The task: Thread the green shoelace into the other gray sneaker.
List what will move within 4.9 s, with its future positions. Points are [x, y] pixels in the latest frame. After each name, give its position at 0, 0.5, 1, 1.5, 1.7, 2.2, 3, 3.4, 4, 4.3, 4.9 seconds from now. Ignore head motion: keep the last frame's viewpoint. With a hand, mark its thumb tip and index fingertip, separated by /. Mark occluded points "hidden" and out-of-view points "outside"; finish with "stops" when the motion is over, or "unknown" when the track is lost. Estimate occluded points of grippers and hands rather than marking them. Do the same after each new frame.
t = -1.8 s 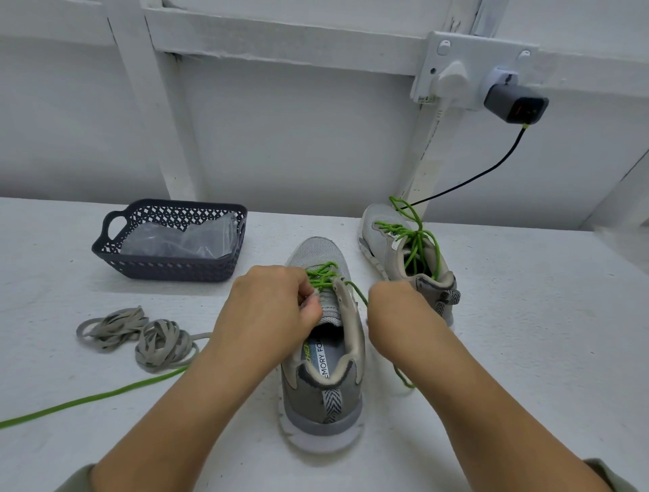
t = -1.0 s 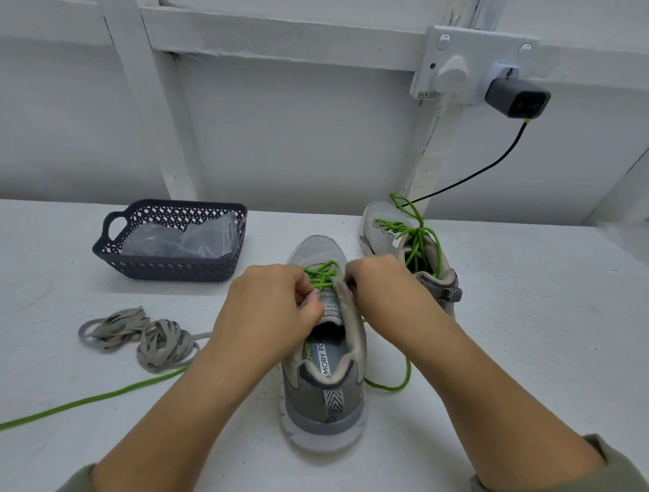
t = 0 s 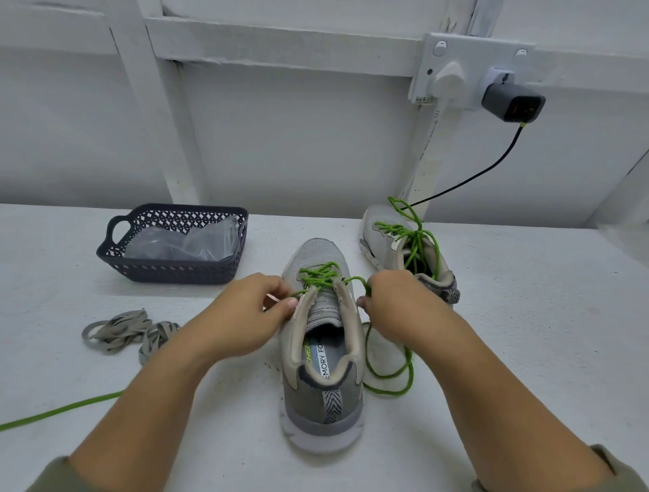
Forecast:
green shoelace: [322, 277] [323, 276] [331, 268] [319, 268] [326, 269] [307, 267] [313, 273] [306, 276] [299, 271] [297, 264] [317, 273]
left hand: [294, 298]/[298, 302] [307, 256]/[309, 251] [354, 249]/[354, 241] [293, 215]/[298, 229] [339, 242]/[344, 229] [292, 228]/[296, 230] [296, 298]/[293, 311] [286, 306]/[286, 316] [290, 303]/[294, 299] [291, 301]/[300, 295] [275, 302]/[274, 280]
right hand: [364, 298]/[376, 309] [349, 259]/[369, 282] [351, 244]/[373, 270] [350, 237]/[368, 267] [346, 239]/[362, 266] [321, 282]/[360, 297] [333, 254]/[322, 247] [319, 282]/[302, 265] [306, 289]/[303, 287] [306, 280]/[300, 275] [313, 298]/[351, 259]

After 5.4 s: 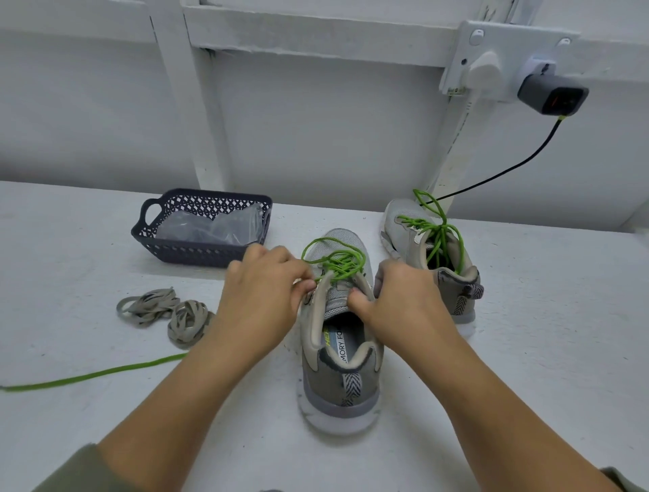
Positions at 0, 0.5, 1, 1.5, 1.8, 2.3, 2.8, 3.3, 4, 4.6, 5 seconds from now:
left hand: [317, 276]/[318, 272] [316, 283]/[316, 279] [315, 285]/[312, 294] [313, 284]/[312, 296] [280, 273]/[284, 273] [303, 217]/[320, 240] [347, 276]/[323, 258] [302, 230]/[299, 236] [293, 228]/[293, 236] [335, 247]/[339, 242] [327, 265]/[344, 260]
right hand: [351, 287]/[377, 292] [360, 283]/[376, 289] [367, 280]/[379, 288] [366, 281]/[380, 291] [367, 279]/[381, 291] [351, 274]/[370, 268] [345, 234]/[343, 260] [357, 225]/[363, 252] [360, 218]/[371, 250] [363, 251]/[357, 245] [380, 263]/[367, 260]

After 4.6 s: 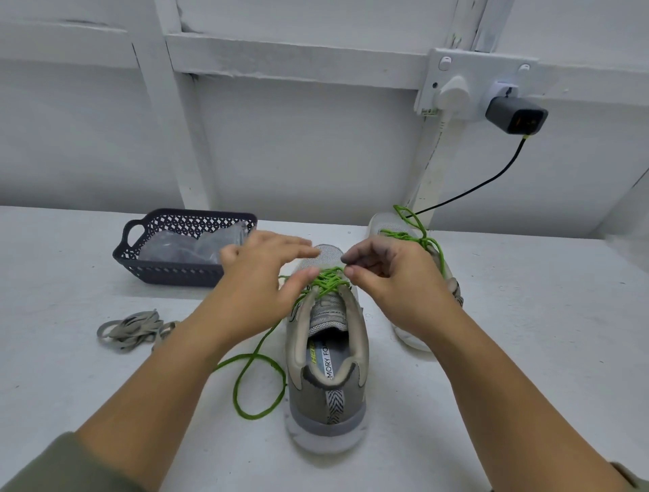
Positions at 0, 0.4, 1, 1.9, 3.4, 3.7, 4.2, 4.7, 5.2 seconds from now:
green shoelace: [327, 281] [330, 283] [341, 284] [341, 283] [327, 284] stops
left hand: [318, 264]/[322, 259] [312, 282]/[327, 277] [335, 300]/[322, 305] [332, 297]/[326, 294] [319, 298]/[303, 310] [318, 299]/[302, 312] [319, 299]/[304, 314] [315, 297]/[302, 310] [312, 298]/[299, 310]
right hand: [346, 267]/[339, 262] [363, 279]/[350, 276] [351, 298]/[352, 303] [346, 300]/[349, 297] [388, 341]/[393, 346] [383, 327]/[383, 336] [358, 293]/[351, 290] [382, 314]/[382, 325] [373, 320]/[371, 318]

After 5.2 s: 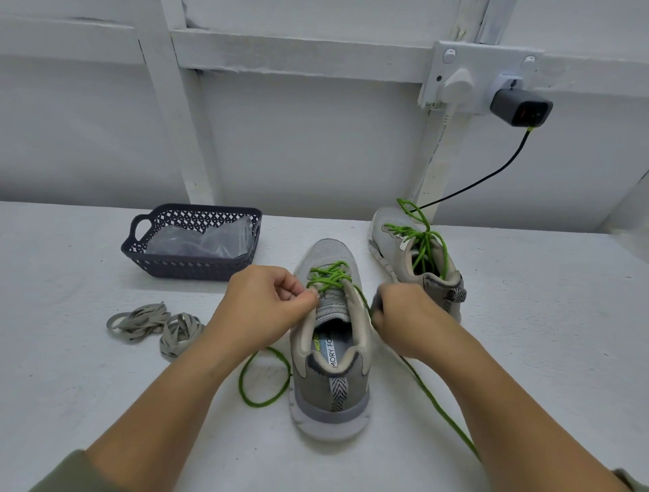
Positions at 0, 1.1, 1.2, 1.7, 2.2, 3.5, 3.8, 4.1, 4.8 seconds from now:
green shoelace: [330, 277] [329, 275] [338, 274] [339, 271] [327, 269] [318, 278] [317, 278] [316, 275] [328, 276]
left hand: [316, 289]/[304, 301] [308, 261]/[309, 263] [335, 266]/[342, 260] [369, 243]/[366, 240] [321, 225]/[318, 224] [296, 303]/[302, 314] [295, 302]/[300, 300] [291, 299]/[306, 293] [292, 298]/[291, 291]
right hand: [376, 312]/[374, 311] [362, 251]/[376, 279] [355, 247]/[372, 274] [367, 240]/[384, 271] [375, 235]/[377, 271] [317, 300]/[315, 296] [317, 305]/[316, 303] [309, 289]/[305, 283] [328, 294]/[353, 270]

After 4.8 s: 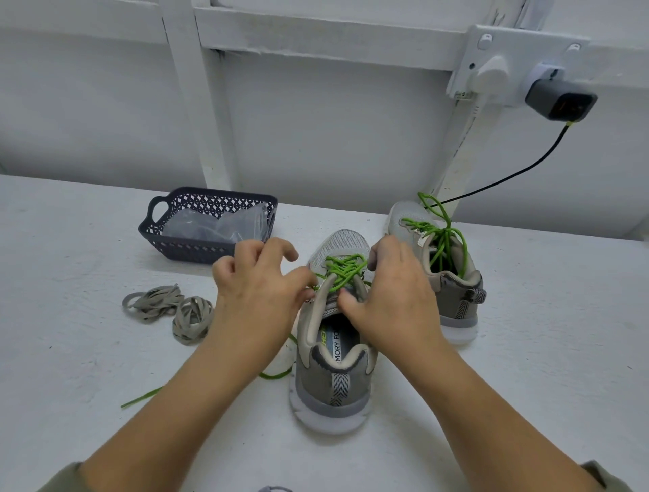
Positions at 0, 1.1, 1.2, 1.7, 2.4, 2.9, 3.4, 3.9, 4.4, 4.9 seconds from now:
left hand: [305, 288]/[304, 282] [307, 277]/[307, 262] [312, 285]/[311, 290] [334, 217]/[361, 217] [289, 236]/[283, 218] [284, 242]/[281, 209] [349, 266]/[361, 246] [352, 297]/[338, 301] [364, 294]/[356, 298] [338, 295]/[314, 287]
right hand: [342, 287]/[369, 264] [350, 281]/[371, 272] [352, 281]/[373, 273] [318, 282]/[311, 242] [367, 218]/[366, 256] [362, 227]/[360, 261] [347, 266]/[363, 256] [357, 301]/[367, 301] [374, 288]/[365, 300] [380, 299]/[382, 279]

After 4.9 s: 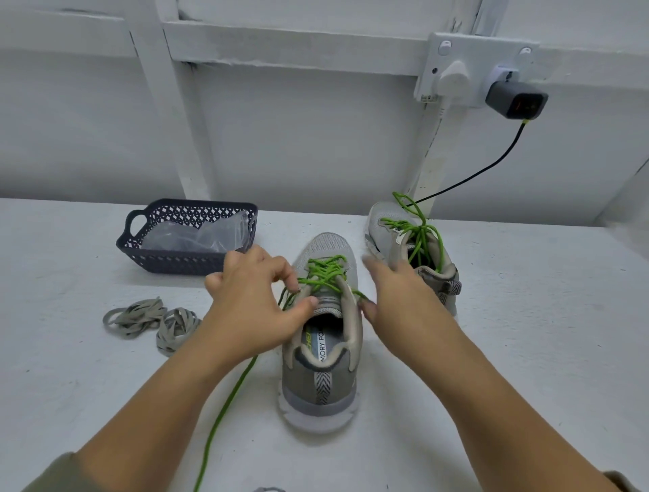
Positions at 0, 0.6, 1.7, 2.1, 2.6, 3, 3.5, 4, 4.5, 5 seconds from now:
left hand: [320, 296]/[296, 290] [316, 290]/[296, 300] [317, 289]/[296, 305] [293, 287]/[276, 319] [303, 233]/[308, 252] [287, 240]/[302, 218] [254, 208]/[267, 216] [328, 283]/[318, 284] [319, 293]/[310, 280] [308, 276]/[311, 282]
right hand: [361, 297]/[363, 278] [395, 314]/[393, 319] [396, 314]/[396, 323] [356, 236]/[358, 275] [297, 275]/[291, 235] [295, 253]/[315, 282] [328, 246]/[343, 273] [320, 210]/[323, 232] [341, 284]/[326, 261] [329, 263]/[341, 244]

